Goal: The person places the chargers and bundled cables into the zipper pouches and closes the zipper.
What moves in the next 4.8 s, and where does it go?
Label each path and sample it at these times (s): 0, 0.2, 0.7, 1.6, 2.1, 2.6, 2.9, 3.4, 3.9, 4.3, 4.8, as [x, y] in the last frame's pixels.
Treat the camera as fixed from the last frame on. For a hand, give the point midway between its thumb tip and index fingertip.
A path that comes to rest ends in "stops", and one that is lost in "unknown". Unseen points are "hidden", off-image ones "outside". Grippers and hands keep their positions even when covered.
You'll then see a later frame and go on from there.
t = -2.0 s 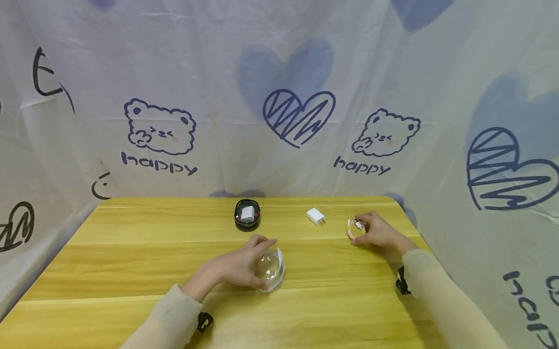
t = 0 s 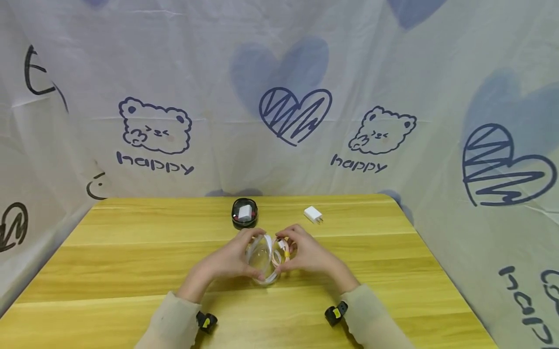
coiled white cable with yellow tie: [280, 252] [273, 256] [270, 261] [268, 263] stops
right hand: [275, 248] [270, 252] [266, 259] [269, 258] [269, 259] [267, 261] [268, 263] [270, 271] stops

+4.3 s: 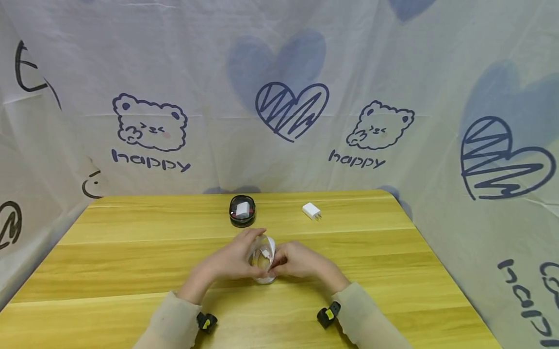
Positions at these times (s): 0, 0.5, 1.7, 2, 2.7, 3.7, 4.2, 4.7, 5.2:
white charger plug: [311, 210] [311, 210] [311, 210] [311, 210] [310, 211] [309, 223] [299, 228] [278, 237] [266, 253]
left hand: [265, 246] [253, 244] stops
right hand: [268, 269] [268, 270] [292, 211] [302, 203] [304, 211] [303, 221] [292, 224] [272, 234] [260, 249]

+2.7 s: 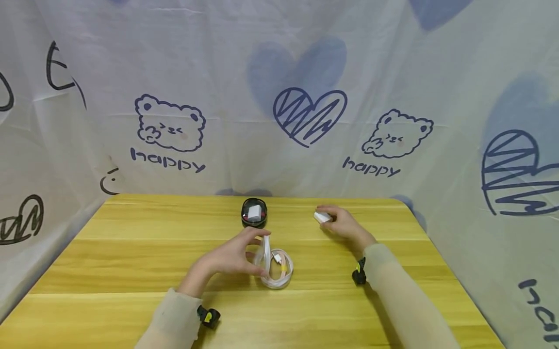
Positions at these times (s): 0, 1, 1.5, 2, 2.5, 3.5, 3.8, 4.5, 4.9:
white charger plug: [322, 217] [322, 229] [311, 234] [291, 242] [278, 257] [273, 261] stops
left hand: [267, 248] [269, 249] [270, 248] [270, 246] [269, 245] [273, 244] [279, 251] [280, 259] [279, 260]
right hand: [315, 216] [315, 226] [304, 229] [285, 238] [272, 252] [280, 246] [289, 239] [282, 248] [285, 252]

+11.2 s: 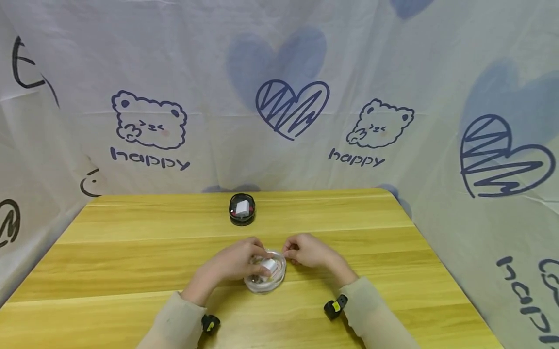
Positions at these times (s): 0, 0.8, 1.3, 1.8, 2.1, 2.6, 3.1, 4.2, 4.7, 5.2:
clear zipper pouch with white trim: [265, 271] [266, 273] [266, 274] [265, 276] [265, 276] [265, 275] [265, 276] [267, 278] [266, 279] [269, 282]

